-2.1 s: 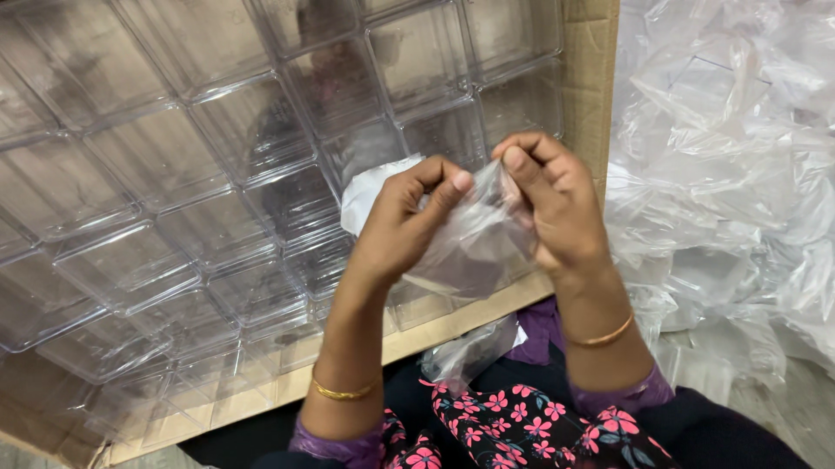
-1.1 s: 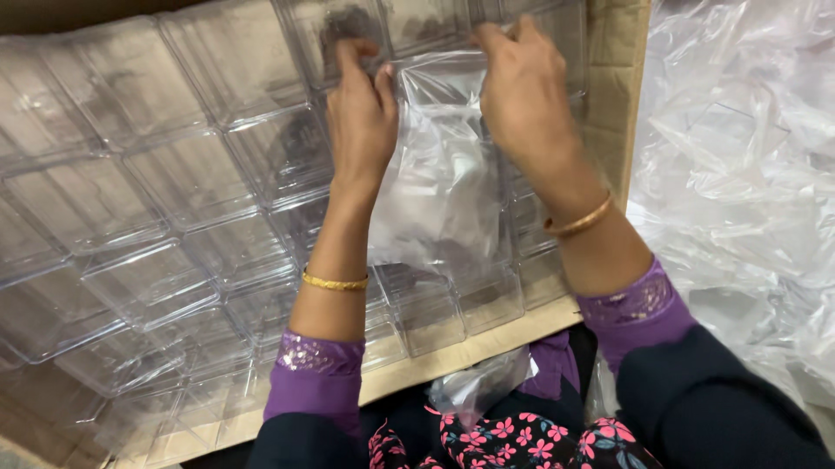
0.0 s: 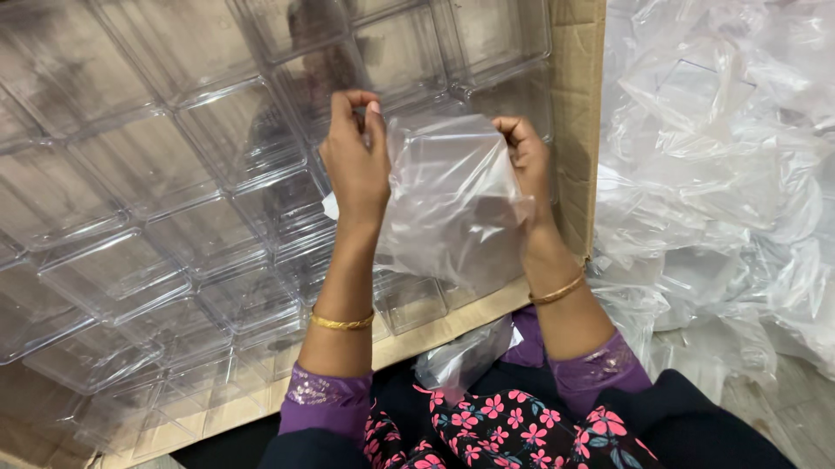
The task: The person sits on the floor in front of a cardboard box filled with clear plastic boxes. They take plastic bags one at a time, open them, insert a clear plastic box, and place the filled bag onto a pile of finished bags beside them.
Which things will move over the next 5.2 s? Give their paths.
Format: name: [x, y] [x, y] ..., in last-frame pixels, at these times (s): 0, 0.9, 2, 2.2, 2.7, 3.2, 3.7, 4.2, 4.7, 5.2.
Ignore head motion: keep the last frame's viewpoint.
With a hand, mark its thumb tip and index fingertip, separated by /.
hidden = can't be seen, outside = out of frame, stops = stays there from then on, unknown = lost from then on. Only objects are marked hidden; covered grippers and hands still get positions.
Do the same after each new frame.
bunch of clear plastic bags: [391, 241] [375, 208] [358, 205] [365, 200] [390, 244] [391, 260] [377, 195] [444, 218] [439, 231] [431, 233]
clear plastic bag: [454, 202] [541, 284] hidden hidden hidden hidden hidden hidden hidden hidden
clear plastic bag: hidden hidden [475, 268] [463, 275] [433, 197] [488, 221] [531, 236] [665, 80] hidden hidden
clear plastic box: [450, 169] [541, 290] hidden hidden hidden hidden hidden hidden hidden hidden
clear plastic box: hidden hidden [431, 142] [431, 142] [423, 150] [470, 203] [528, 230] [665, 81] hidden hidden
left hand: [372, 103]/[371, 103] [486, 151]/[477, 148] [466, 184]/[468, 182] [413, 188]/[425, 214] [382, 123]/[374, 111] [415, 168]/[416, 163] [492, 121]/[487, 115] [448, 124]/[457, 105] [453, 106]/[455, 81] [459, 138]/[460, 116]
right hand: [497, 134]/[491, 127] [624, 177]/[566, 209] [507, 180]/[499, 175] [500, 190]/[502, 213] [476, 124]/[458, 90] [490, 179]/[491, 169] [607, 158]/[551, 148] [676, 114]/[729, 73] [493, 156]/[493, 131] [501, 135]/[500, 131]

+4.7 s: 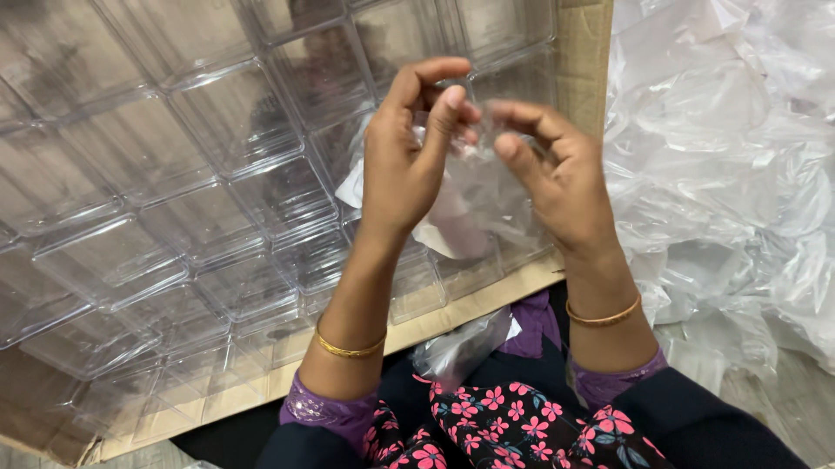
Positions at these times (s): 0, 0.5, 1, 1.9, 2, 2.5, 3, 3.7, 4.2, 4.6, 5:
bunch of clear plastic bags: [441, 219] [433, 221] [392, 150] [436, 77] [435, 80] [433, 123] [417, 177] [458, 371] [417, 332] [407, 327] [419, 314]
clear plastic bag: [493, 189] [499, 181] [492, 123] outside outside [557, 82] [502, 196] [689, 124] hidden hidden hidden
clear plastic box: hidden hidden hidden outside outside [509, 18] [502, 209] hidden hidden hidden hidden
left hand: [458, 90]/[460, 65] [463, 124]/[465, 101] outside/[404, 33] outside outside outside outside/[500, 4] [534, 280]/[524, 286] [422, 213]/[434, 215] [379, 209]/[395, 209] [361, 168]/[391, 165]
right hand: [498, 143]/[498, 117] [506, 122]/[505, 117] [606, 2]/[562, 28] outside outside [526, 6]/outside [599, 89]/[574, 125] [585, 137]/[633, 83] [613, 99]/[664, 48] [624, 98]/[689, 42] [419, 255]/[419, 224]

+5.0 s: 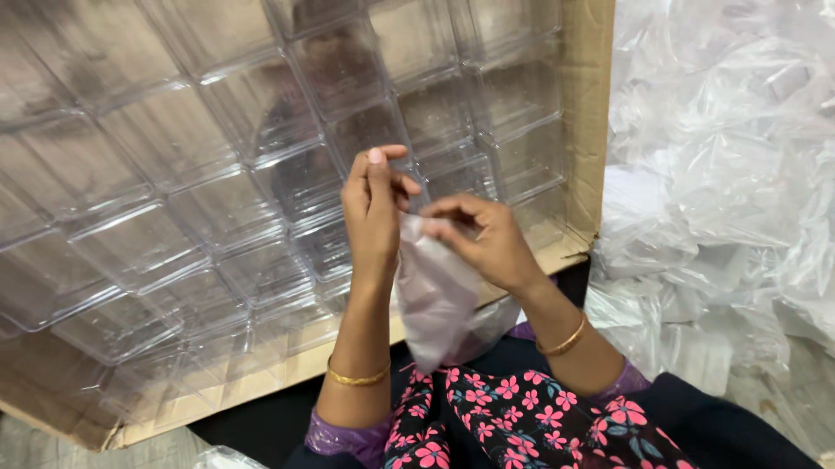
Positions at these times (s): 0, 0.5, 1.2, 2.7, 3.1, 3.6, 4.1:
bunch of clear plastic bags: [433, 293] [437, 293] [441, 320] [434, 300] [314, 312] [312, 317] [390, 318]
clear plastic bag: hidden [442, 255] [447, 269] [506, 257] [368, 254] [363, 251] [424, 281]
clear plastic box: hidden hidden hidden hidden [464, 211] [453, 187] [422, 210]
left hand: [378, 153]/[406, 151] [425, 209]/[409, 207] [425, 212]/[431, 209] [432, 208]/[428, 170] [317, 192]/[312, 167] [369, 248]/[368, 233] [378, 202]/[438, 224]
right hand: [433, 238]/[431, 209] [464, 203]/[456, 193] [458, 206]/[450, 199] [492, 183]/[487, 150] [473, 199]/[466, 154] [470, 211]/[454, 155] [462, 231]/[446, 162]

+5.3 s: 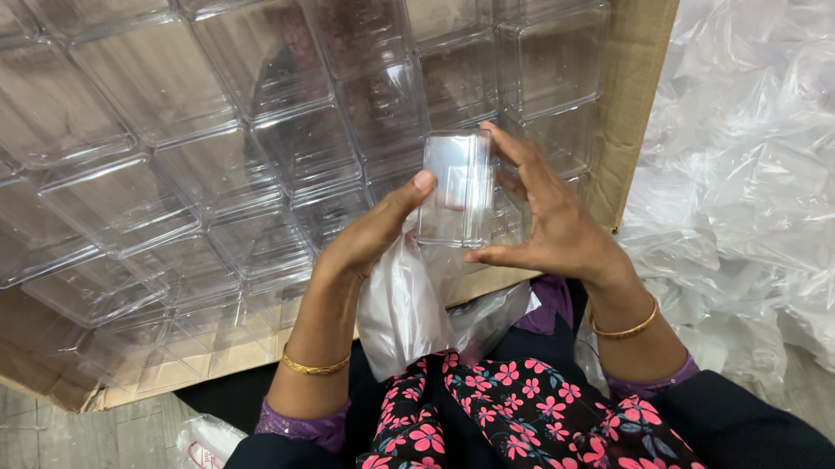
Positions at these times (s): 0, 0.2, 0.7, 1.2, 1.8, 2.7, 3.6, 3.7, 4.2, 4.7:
bunch of clear plastic bags: [398, 310] [394, 311] [362, 348] [400, 282] [381, 269] [387, 236] [461, 272] [460, 276] [443, 298] [375, 307]
clear plastic bag: [437, 267] [437, 269] [450, 277] [484, 261] [524, 238] [557, 244] hidden hidden hidden hidden
clear plastic bag: hidden hidden hidden hidden hidden hidden hidden [490, 234] [464, 247] [454, 225]
clear plastic box: [457, 189] [456, 192] [469, 169] [469, 169] [479, 186] [546, 243] hidden hidden hidden hidden
left hand: [422, 180]/[451, 203] [423, 176]/[443, 186] [427, 302]/[445, 291] [433, 187]/[432, 177] [439, 181]/[436, 148] [497, 152]/[506, 138] [488, 170]/[501, 163] [481, 156]/[496, 154] [437, 168]/[448, 184] [372, 199]/[364, 173]
right hand: [468, 260]/[489, 124] [463, 262]/[500, 126] [447, 183]/[494, 131] [580, 183]/[555, 193] [525, 181]/[527, 144] [551, 223]/[535, 217] [586, 151]/[598, 97] [500, 187]/[502, 144] [500, 149]/[487, 148] [455, 151]/[437, 137]

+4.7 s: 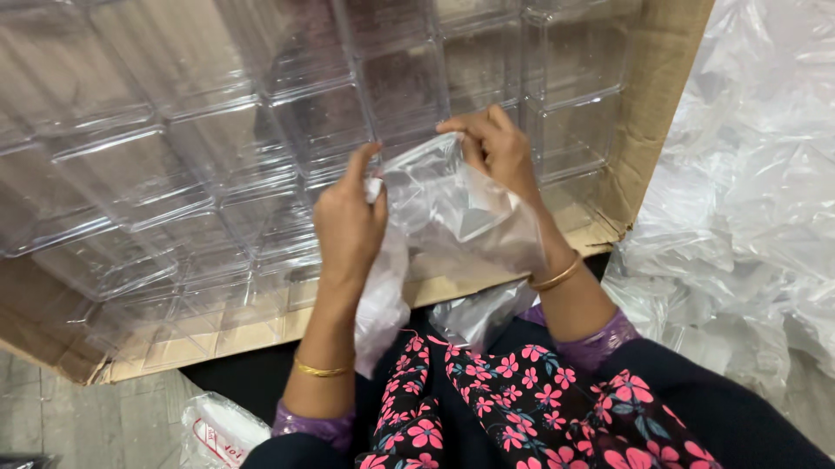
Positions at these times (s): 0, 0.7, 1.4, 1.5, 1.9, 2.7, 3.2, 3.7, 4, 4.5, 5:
bunch of clear plastic bags: [381, 293] [428, 290] [398, 241] [434, 269] [458, 264] [454, 277] [433, 310] [437, 330] [436, 337] [477, 289] [485, 254]
clear plastic bag: [463, 215] [534, 218] [473, 296] [501, 262] [712, 170] [711, 177] stops
clear plastic bag: hidden hidden hidden hidden hidden [483, 246] [474, 275] [484, 284] [497, 309] [575, 230] [527, 232]
clear plastic box: [424, 182] [498, 198] [466, 315] [492, 281] [716, 170] hidden hidden hidden hidden hidden hidden
clear plastic box: hidden hidden hidden hidden hidden hidden hidden [488, 213] [506, 258] [545, 189] [521, 238]
left hand: [382, 185]/[375, 159] [444, 179]/[445, 172] [509, 155]/[512, 152] [500, 156]/[503, 149] [479, 178]/[491, 158] [490, 175]/[489, 171] [471, 194]/[472, 223] [454, 233]/[459, 205] [465, 250]/[472, 212] [502, 149]/[510, 135] [539, 117]/[549, 119]
right hand: [468, 141]/[449, 127] [545, 180]/[542, 162] [527, 245]/[492, 243] [584, 207]/[540, 210] [760, 212]/[765, 194] [524, 187]/[522, 180] [531, 205]/[524, 222] [537, 216]/[524, 184] [563, 252]/[552, 228] [580, 160]/[583, 149] [648, 185]/[586, 193]

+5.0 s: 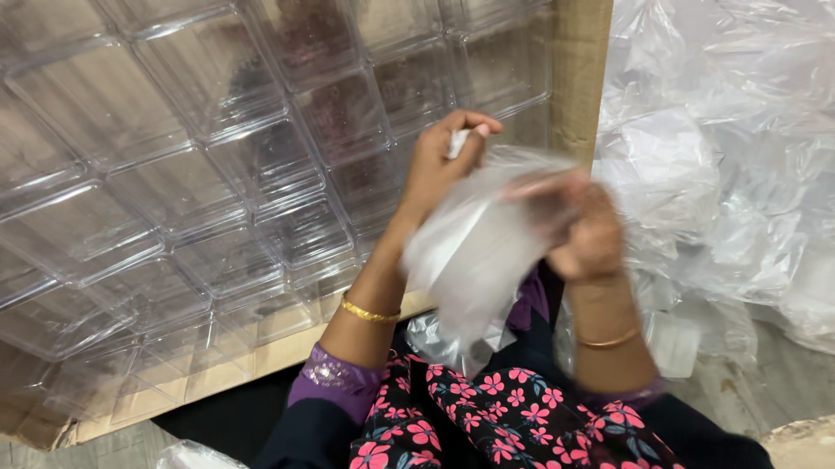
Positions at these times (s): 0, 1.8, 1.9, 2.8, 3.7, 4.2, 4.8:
bunch of clear plastic bags: [450, 267] [421, 119] [421, 130] [430, 141] [474, 147] [456, 181] [437, 177]
clear plastic bag: hidden [496, 48] [497, 44] [543, 83] hidden hidden hidden
clear plastic box: hidden outside outside [537, 70] hidden hidden hidden
clear plastic box: hidden hidden hidden hidden hidden [490, 39] [486, 64]
left hand: [483, 127]/[494, 128] outside outside outside [505, 28]/[520, 29] [491, 66]/[478, 95] [440, 52]/[432, 38]
right hand: [592, 183]/[537, 197] outside unknown

